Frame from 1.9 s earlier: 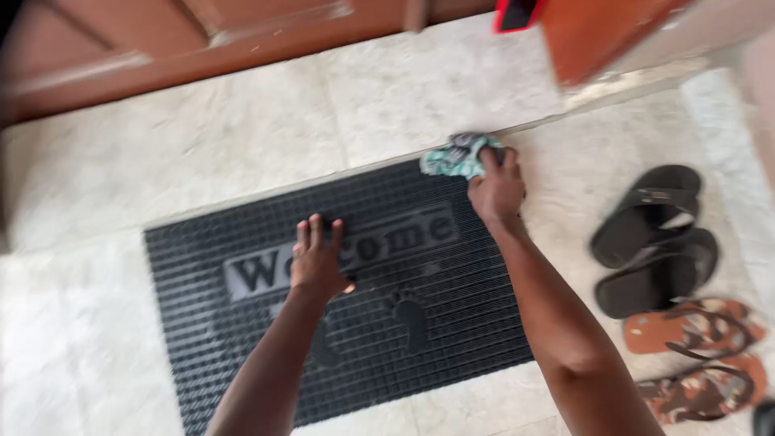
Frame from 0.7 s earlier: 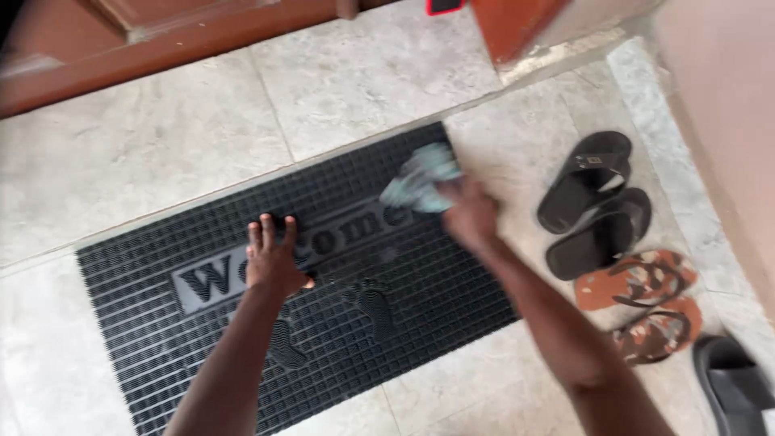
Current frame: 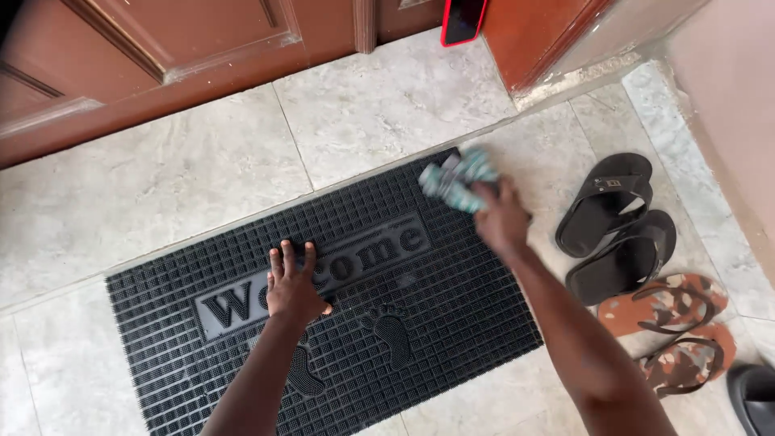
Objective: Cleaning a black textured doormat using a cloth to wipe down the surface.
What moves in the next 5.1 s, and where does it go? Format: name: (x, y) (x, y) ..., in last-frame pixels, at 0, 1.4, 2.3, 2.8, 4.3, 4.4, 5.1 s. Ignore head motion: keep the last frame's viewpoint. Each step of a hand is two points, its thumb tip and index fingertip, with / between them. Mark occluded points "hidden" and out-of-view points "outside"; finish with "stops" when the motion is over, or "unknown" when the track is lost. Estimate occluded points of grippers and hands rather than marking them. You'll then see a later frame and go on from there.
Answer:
teal and grey patterned cloth: (458, 180) (404, 182) (458, 192) (366, 216) (358, 358) (363, 353) (382, 248)
right hand: (482, 211)/(474, 182) (420, 202)/(412, 184) (454, 231)/(471, 186) (346, 235)/(341, 222) (360, 385)/(366, 370) (368, 377)/(364, 362) (397, 256)/(373, 229)

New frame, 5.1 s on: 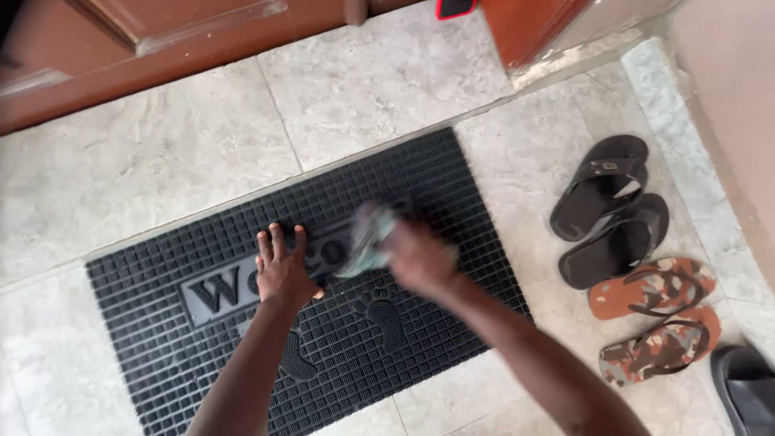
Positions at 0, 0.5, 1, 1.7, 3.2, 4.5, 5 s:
teal and grey patterned cloth: (375, 239) (333, 219) (400, 181) (187, 253) (357, 266) (412, 313) outside
left hand: (323, 296)/(298, 226) (321, 292)/(298, 247) (240, 321)/(186, 293) (154, 345)/(101, 329) (135, 367)/(93, 353) (159, 383)/(140, 331) (166, 373)/(153, 334)
right hand: (390, 247)/(366, 219) (343, 248)/(330, 242) (398, 208)/(393, 175) (160, 281)/(168, 253) (347, 287)/(352, 257) (419, 341)/(426, 314) outside

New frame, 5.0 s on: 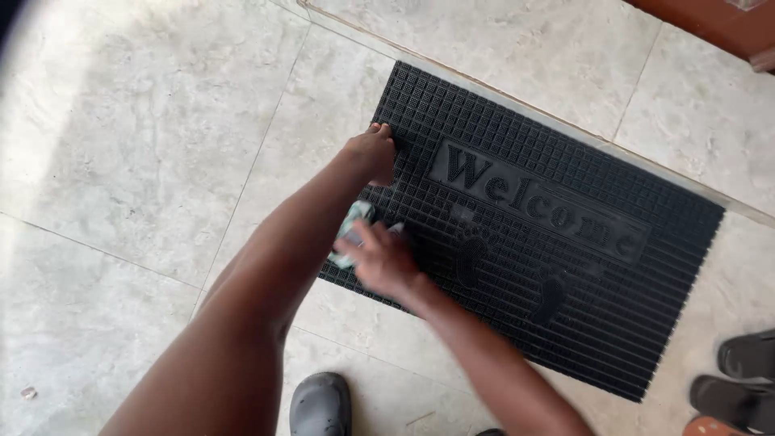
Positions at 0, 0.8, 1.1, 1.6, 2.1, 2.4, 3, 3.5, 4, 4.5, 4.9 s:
teal and grey patterned cloth: (357, 234) (616, 256) (613, 230) (586, 209) (561, 156) (684, 195) (485, 99) (511, 123) (437, 75) (557, 190) (421, 123)
left hand: (384, 175)/(391, 136) (394, 202)/(400, 143) (398, 208)/(401, 142) (410, 209)/(433, 129) (401, 216)/(433, 131) (415, 218)/(448, 132) (411, 223)/(441, 138) (518, 166)/(485, 98) (434, 107)/(432, 77) (536, 215)/(550, 180) (424, 160)/(413, 117)
right hand: (363, 255)/(341, 244) (611, 285)/(636, 264) (563, 244)/(595, 219) (581, 235)/(591, 214) (524, 184)/(558, 159) (687, 198)/(687, 196) (454, 130)/(470, 102) (593, 214)/(617, 196) (591, 216)/(614, 200) (584, 213)/(607, 194) (585, 215)/(610, 197)

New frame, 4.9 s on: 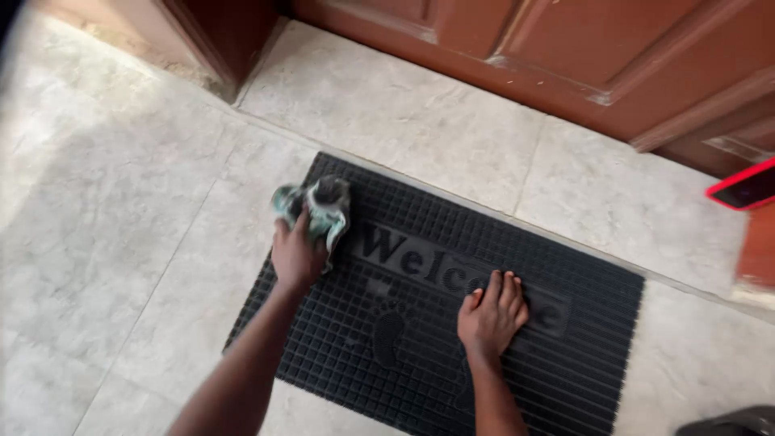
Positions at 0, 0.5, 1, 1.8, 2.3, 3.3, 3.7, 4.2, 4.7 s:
teal and grey patterned cloth: (316, 211) (398, 247) (424, 283) (455, 382) (410, 331) outside (481, 311) (429, 229) (608, 283)
left hand: (321, 241)/(308, 205) (375, 244)/(370, 244) (426, 306)/(410, 269) (428, 397)/(450, 372) (405, 364)/(400, 340) outside (443, 279)/(434, 280) (377, 235)/(355, 207) (380, 237)/(361, 208)
right hand: (479, 290)/(499, 272) (482, 290)/(500, 271) (482, 295)/(500, 272) (479, 292)/(496, 272) (483, 291)/(502, 272) (487, 300)/(508, 280) (487, 296)/(502, 279) (394, 246)/(406, 221) (598, 293)/(617, 268)

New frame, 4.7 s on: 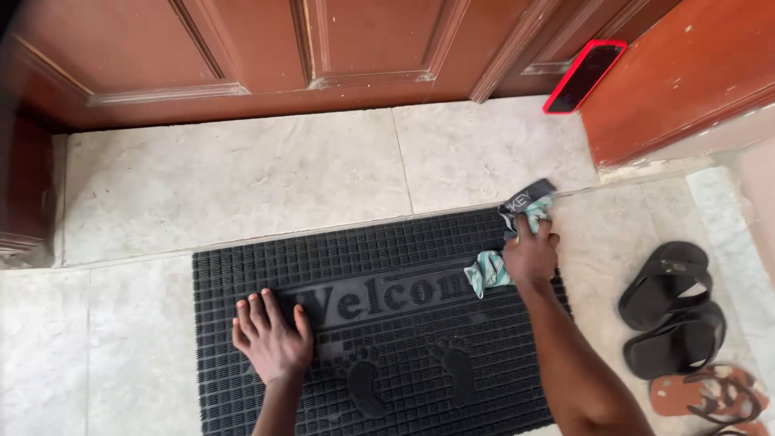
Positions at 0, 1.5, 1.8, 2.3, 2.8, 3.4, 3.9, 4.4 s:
teal and grey patterned cloth: (513, 230) (491, 209) (400, 247) (431, 241) (547, 222) (516, 233) (460, 240) (387, 261)
left hand: (299, 307)/(263, 290) (367, 326)/(333, 255) (371, 325)/(337, 256) (371, 326)/(335, 256) (371, 320)/(337, 250) (379, 325)/(340, 254) (382, 326)/(344, 256) (377, 329)/(352, 261)
right hand: (511, 242)/(514, 214) (465, 232)/(462, 222) (406, 253)/(405, 251) (418, 272)/(409, 248) (520, 246)/(524, 214) (528, 231)/(535, 202) (476, 239)/(460, 219) (388, 301)/(370, 285)

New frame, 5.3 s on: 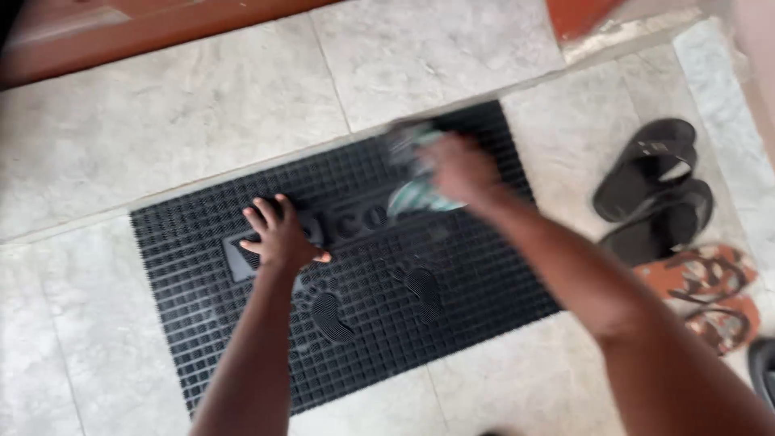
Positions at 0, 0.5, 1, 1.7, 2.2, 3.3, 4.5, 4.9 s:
teal and grey patterned cloth: (419, 170) (318, 179) (455, 123) (528, 214) (515, 167) (374, 263) (415, 182) (444, 199)
left hand: (330, 258)/(277, 193) (328, 257)/(277, 191) (327, 260)/(277, 192) (331, 251)/(280, 190) (336, 254)/(282, 193) (338, 251)/(291, 188) (337, 251)/(285, 189) (339, 248)/(294, 189)
right hand: (425, 167)/(423, 155) (318, 231)/(293, 199) (449, 157)/(457, 117) (508, 252)/(532, 201) (509, 199)/(512, 166) (383, 268)/(379, 250) (404, 204)/(402, 197) (465, 224)/(453, 210)

